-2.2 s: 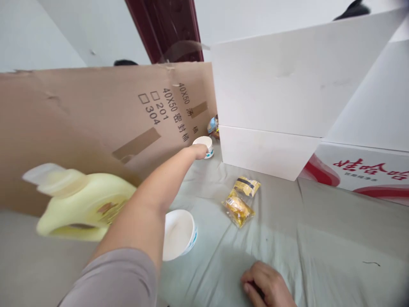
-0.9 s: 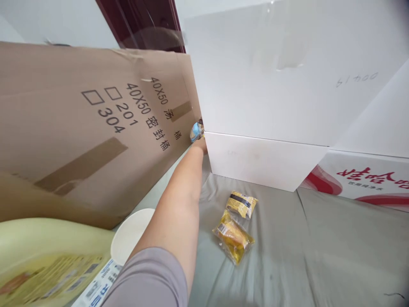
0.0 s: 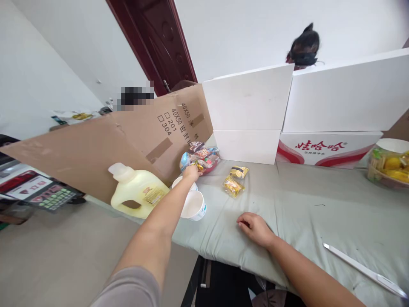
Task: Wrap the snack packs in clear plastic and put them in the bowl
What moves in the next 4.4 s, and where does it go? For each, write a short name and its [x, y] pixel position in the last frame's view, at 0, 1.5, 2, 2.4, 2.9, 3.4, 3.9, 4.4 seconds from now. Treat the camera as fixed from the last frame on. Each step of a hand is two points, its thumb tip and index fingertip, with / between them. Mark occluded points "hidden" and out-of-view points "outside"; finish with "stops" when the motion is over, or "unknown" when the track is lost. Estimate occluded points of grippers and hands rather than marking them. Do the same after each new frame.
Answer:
pink plastic bowl: [206, 164] [206, 162] [233, 171] [239, 183] [234, 183] [248, 176] [247, 172] [240, 169]
bunch of assorted snack packs: [203, 157] [205, 151] [231, 155] [236, 170] [224, 180] [233, 176] [218, 189] [209, 193]
blue snack pack: [185, 160] [193, 165] [225, 183] [238, 198] [235, 205] [237, 216] stops
dark snack pack in clear plastic: [196, 147] [190, 145] [207, 155] [214, 177] [209, 191] [216, 185] [183, 237] [183, 237]
left hand: [205, 171]/[203, 168] [199, 150]/[185, 139] [222, 159]/[201, 151] [231, 177]/[207, 174] [220, 188]/[199, 192] [231, 192]/[210, 186] [249, 184]/[243, 166] [255, 185]/[249, 166]

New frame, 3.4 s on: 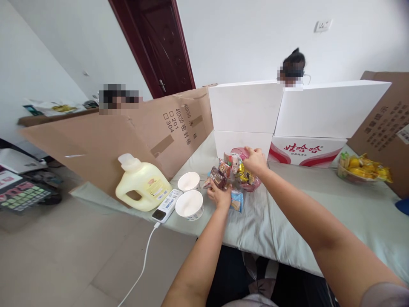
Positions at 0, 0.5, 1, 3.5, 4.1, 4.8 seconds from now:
white paper bowl: [189, 182] [189, 182] [189, 182] [189, 182] [189, 182] [180, 179]
white paper bowl: [189, 205] [189, 205] [189, 205] [201, 150] stops
pink plastic bowl: [245, 171] [245, 167] [241, 164] [306, 182] stops
bunch of assorted snack packs: [233, 171] [220, 181] stops
dark snack pack in clear plastic: [217, 178] [189, 221] [189, 221] [189, 221] [194, 221] [194, 219]
left hand: [229, 185]/[210, 180] [247, 177]/[242, 161] [251, 178]/[246, 162] [203, 159]/[203, 155] [195, 222]/[194, 210] [179, 186]/[182, 179]

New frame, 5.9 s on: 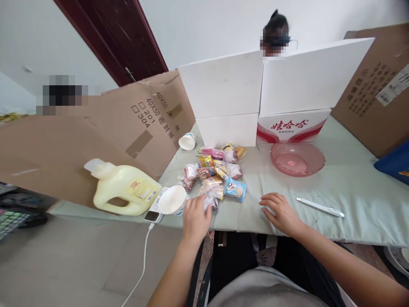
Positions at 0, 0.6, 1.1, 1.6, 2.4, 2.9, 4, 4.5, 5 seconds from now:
white paper bowl: [173, 200] [173, 200] [173, 200] [173, 200] [173, 200] [173, 200] [175, 199] [279, 200] [301, 177]
blue snack pack: [235, 188] [279, 194] [278, 197] [284, 198] [275, 203] [271, 199] [273, 160] stops
clear plastic sheet: hidden [282, 187] [280, 194] [289, 197] [276, 221] [268, 222] [271, 229] [271, 229] [282, 215]
left hand: [207, 203]/[206, 194] [265, 199]/[272, 197] [268, 205]/[266, 197] [273, 193]/[271, 186] [245, 213]/[254, 218] [265, 214]/[263, 191] [182, 206]/[180, 203] [275, 214]/[284, 213] [279, 217]/[280, 200]
right hand: [264, 208]/[260, 205] [318, 208]/[312, 202] [301, 203]/[290, 199] [301, 201]/[301, 190] [310, 222]/[298, 218] [281, 212]/[275, 194] [266, 172]/[264, 169] [292, 197]/[288, 185] unknown

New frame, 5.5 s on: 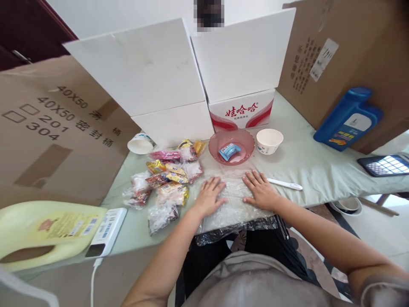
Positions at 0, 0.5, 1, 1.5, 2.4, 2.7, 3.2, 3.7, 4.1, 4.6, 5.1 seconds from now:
clear plastic sheet: [234, 207] [233, 201] [232, 197] [231, 191] [235, 192] [236, 198] [235, 190] [240, 191] [250, 201] [242, 197] [233, 195]
left hand: [227, 200]/[227, 184] [203, 236]/[212, 227] [201, 197]/[203, 196] [212, 191]/[213, 186] [207, 214]/[212, 208] [204, 212]/[209, 212] [207, 188]/[209, 185] [231, 205]/[227, 188] [248, 217]/[249, 209] [239, 221]/[251, 220] [226, 202]/[231, 200]
right hand: [241, 199]/[242, 178] [275, 219]/[263, 211] [262, 190]/[260, 189] [252, 183]/[252, 175] [267, 206]/[261, 197] [272, 204]/[267, 203] [264, 182]/[265, 179] [252, 208]/[253, 184] [282, 220]/[271, 215] [242, 191]/[237, 185] [232, 185]/[229, 180]

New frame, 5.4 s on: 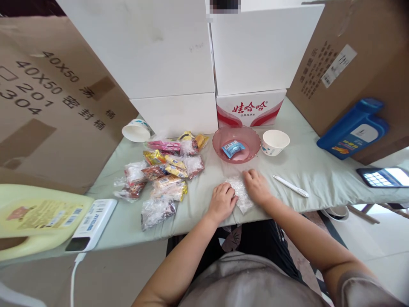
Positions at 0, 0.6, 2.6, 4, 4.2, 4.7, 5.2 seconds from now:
clear plastic sheet: [240, 193] [245, 205] hidden hidden hidden hidden hidden
yellow snack pack with dark stripe: hidden hidden hidden [204, 171] [206, 174] [206, 174] [203, 181]
left hand: [236, 196]/[235, 194] [241, 205]/[245, 194] [234, 199]/[236, 192] [208, 176]/[209, 177] [199, 171]/[200, 172] [207, 183]/[208, 174] [198, 186]/[202, 179]
right hand: [247, 180]/[244, 173] [252, 219]/[247, 218] [267, 139]/[268, 137] [289, 189]/[284, 185] stops

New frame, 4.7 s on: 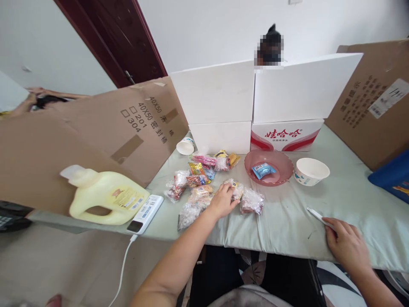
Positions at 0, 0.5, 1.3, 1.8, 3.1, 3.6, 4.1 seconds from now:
red-brown snack pack: [252, 202] [252, 202] [252, 202] [252, 206] [263, 211] [261, 212] [279, 175]
clear plastic sheet: [252, 200] [252, 200] [252, 200] [251, 203] [264, 209] [259, 212] [279, 223]
yellow snack pack with dark stripe: [235, 190] [232, 196] [219, 176] stops
left hand: [235, 198]/[237, 190] [227, 200]/[231, 194] [237, 185]/[240, 182] [247, 214]/[249, 210] [251, 222]/[255, 213] [250, 208]/[251, 205] [253, 224]/[262, 223]
right hand: [328, 227]/[323, 220] [326, 227]/[322, 220] [327, 225]/[323, 220] [262, 212]/[254, 208] [281, 224]/[277, 212] [270, 202]/[268, 194] [294, 197]/[292, 197]

